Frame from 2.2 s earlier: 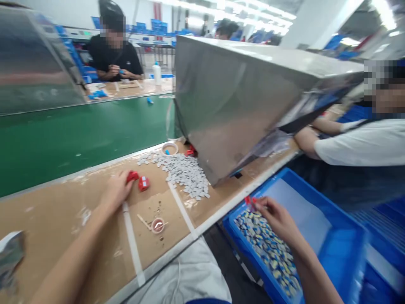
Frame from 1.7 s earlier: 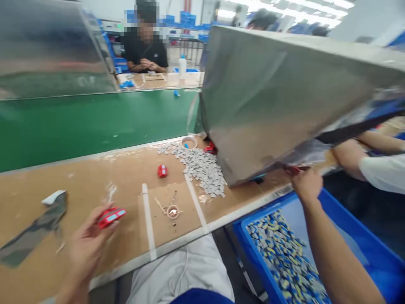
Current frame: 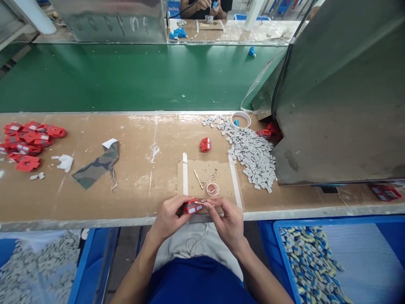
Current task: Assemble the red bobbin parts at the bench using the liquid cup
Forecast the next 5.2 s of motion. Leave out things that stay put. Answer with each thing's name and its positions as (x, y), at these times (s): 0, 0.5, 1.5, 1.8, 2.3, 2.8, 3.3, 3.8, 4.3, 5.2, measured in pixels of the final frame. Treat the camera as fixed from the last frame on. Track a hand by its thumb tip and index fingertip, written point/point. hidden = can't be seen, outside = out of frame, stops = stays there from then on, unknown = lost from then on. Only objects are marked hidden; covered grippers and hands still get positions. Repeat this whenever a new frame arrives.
red plastic bobbin part: (194, 207) (194, 206) (189, 208) (186, 215) (185, 219) (184, 217) (187, 224) (193, 249) (221, 249) (242, 264)
thin applicator stick: (203, 202) (217, 193) stops
small gray plate: hidden hidden (239, 152) (246, 196) (196, 210) (196, 211) (201, 216) (207, 221) (214, 228) (213, 232)
left hand: (192, 210)/(195, 202) (189, 208)/(194, 202) (191, 209)/(194, 203) (190, 213)/(198, 200) (192, 216)/(197, 205) (191, 214)/(200, 206) (192, 220)/(202, 214) (189, 238)/(203, 234) (203, 235)/(206, 234) (213, 243)/(219, 226)
right hand: (207, 204)/(206, 208) (227, 183)/(225, 173) (241, 154)/(238, 158) (246, 192)/(243, 201) (198, 209)/(196, 213) (198, 211)/(199, 223) (199, 220)/(199, 224) (197, 239)/(198, 238) (205, 239)/(206, 220) (218, 240)/(218, 238)

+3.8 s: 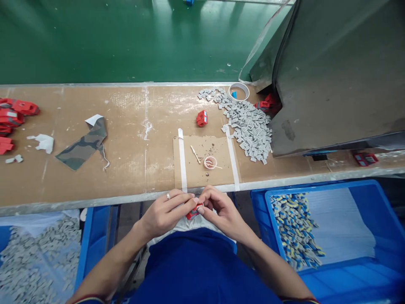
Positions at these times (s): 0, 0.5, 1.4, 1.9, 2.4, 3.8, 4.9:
red plastic bobbin part: (195, 209) (211, 197) (215, 201) (322, 194) hidden (357, 156) (357, 156)
red plastic bobbin part: (201, 118) (201, 118) (201, 118) (201, 118) (187, 121) (169, 178) (191, 179)
thin applicator stick: (215, 165) (215, 165) (215, 165) (215, 165) (215, 165) (217, 161) (202, 176)
small gray plate: (206, 191) (212, 196) (212, 199) hidden hidden hidden hidden
left hand: (189, 208)/(203, 202) (202, 203)/(205, 202) (212, 209)/(218, 194) (250, 185)/(263, 162) (196, 126)/(194, 125) (169, 181)/(174, 177) (193, 183)/(193, 177)
right hand: (196, 207)/(197, 207) (204, 206)/(205, 189) (218, 205)/(217, 204) (320, 197)/(309, 203) unknown

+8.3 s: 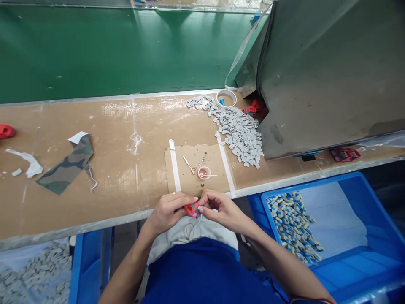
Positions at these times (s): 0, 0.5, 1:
red plastic bobbin part: (193, 209) (194, 213) (205, 208)
small gray plate: (196, 210) (196, 213) (207, 208)
left hand: (192, 208)/(198, 202) (191, 211)/(198, 207) (196, 217)/(201, 211)
right hand: (195, 209)/(199, 211) (199, 212)/(198, 209) (203, 219)/(201, 200)

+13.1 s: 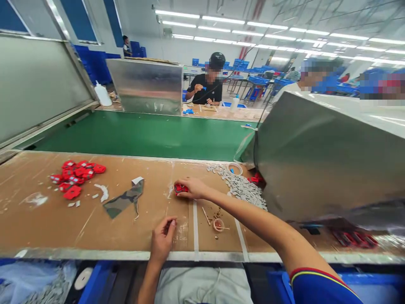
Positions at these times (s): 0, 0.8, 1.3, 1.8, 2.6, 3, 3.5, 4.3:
thin applicator stick: hidden hidden (224, 223) (225, 222) (216, 229) (221, 228) (225, 224) (225, 224)
red plastic bobbin part: hidden (203, 223) (204, 233) (208, 236) (209, 236) (208, 236) (208, 234) (211, 245)
small gray plate: hidden hidden hidden hidden hidden hidden (234, 199) (244, 232)
left hand: (175, 220)/(177, 220) (206, 230)/(205, 215) (211, 238)/(208, 230) (211, 238)/(210, 231) (212, 239)/(211, 233) (212, 238)/(211, 234) (209, 238)/(210, 228) (213, 251)/(213, 236)
right hand: (178, 196)/(175, 188) (216, 226)/(207, 210) (226, 224)/(223, 224) (229, 218)/(229, 224) (220, 229)/(221, 234) (227, 228)/(228, 231) (234, 205)/(230, 201) (245, 230)/(242, 231)

